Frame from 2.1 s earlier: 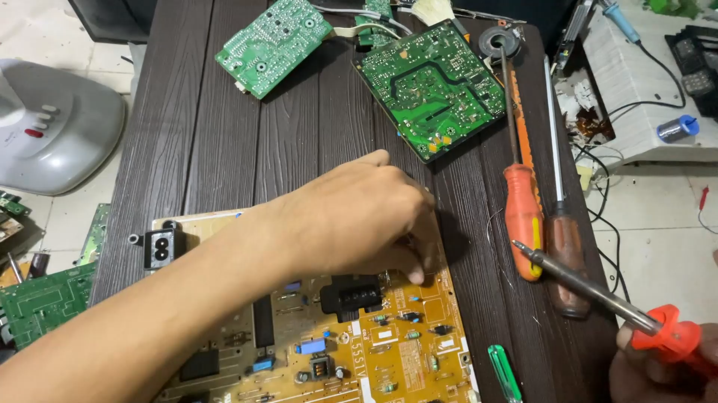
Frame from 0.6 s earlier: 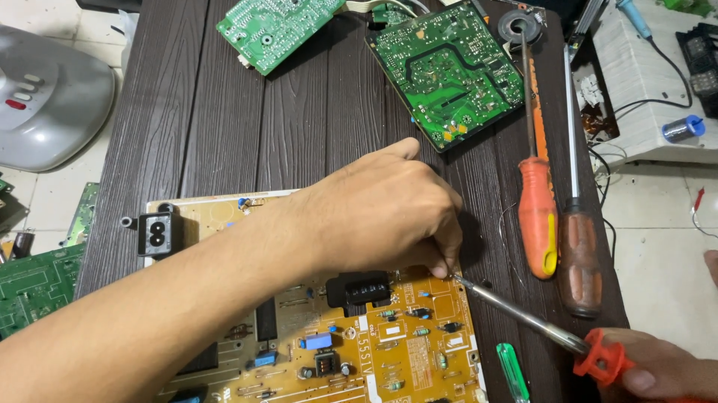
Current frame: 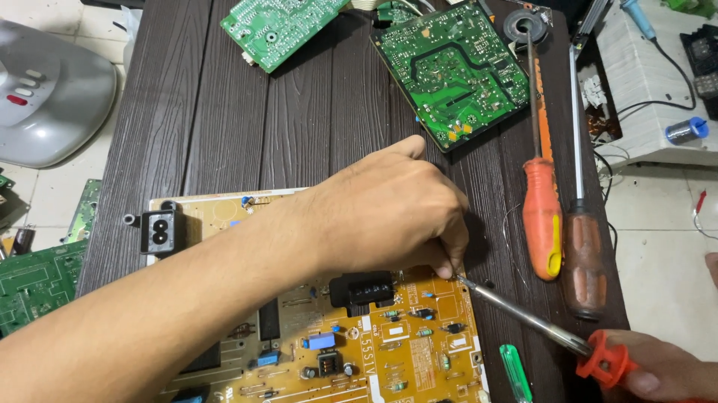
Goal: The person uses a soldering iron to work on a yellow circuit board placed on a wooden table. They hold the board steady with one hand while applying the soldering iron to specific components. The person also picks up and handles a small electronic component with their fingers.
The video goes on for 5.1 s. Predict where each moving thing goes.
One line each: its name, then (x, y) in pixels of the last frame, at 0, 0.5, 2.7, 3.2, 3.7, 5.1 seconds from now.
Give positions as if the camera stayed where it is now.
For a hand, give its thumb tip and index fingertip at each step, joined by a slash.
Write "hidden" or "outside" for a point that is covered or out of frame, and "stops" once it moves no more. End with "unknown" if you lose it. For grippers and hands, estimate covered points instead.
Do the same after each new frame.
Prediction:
orange-handled soldering iron: (602, 358) (606, 360) hidden hidden (613, 360) (620, 361)

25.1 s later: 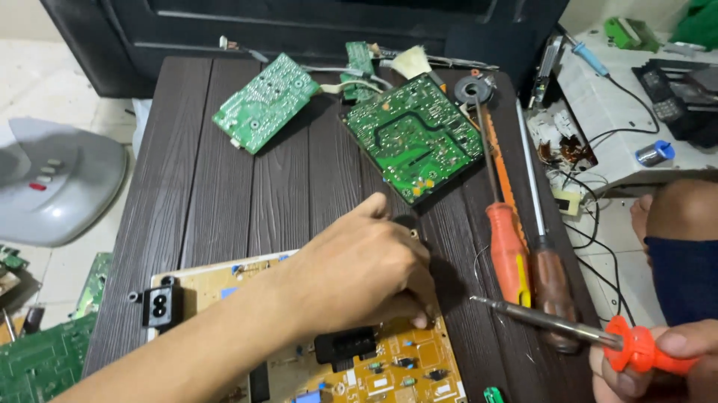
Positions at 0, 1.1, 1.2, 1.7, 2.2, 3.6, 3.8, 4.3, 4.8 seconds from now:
orange-handled soldering iron: (628, 345) (614, 344) (604, 354) (581, 361) (578, 363) (580, 365) (583, 360) (596, 354) (615, 358)
short thin metal wire: hidden (423, 305) (421, 305) (429, 296) (440, 286) (426, 216) (424, 212) (427, 208) (439, 225)
left hand: (428, 321)/(426, 318) (428, 329)/(425, 316) (426, 328)/(426, 316) (424, 323)/(420, 307) (407, 271)/(410, 263) (376, 198)/(391, 195) (388, 198)/(392, 194) (402, 196)/(394, 192) (408, 209)/(402, 205)
right hand: (668, 342)/(641, 386) (689, 360)/(647, 351) (675, 363)/(638, 354) (640, 371)/(614, 364) (641, 380)/(614, 364) (630, 371)/(617, 368) (636, 366)/(619, 369) (647, 360)/(627, 361) (680, 386)/(654, 368)

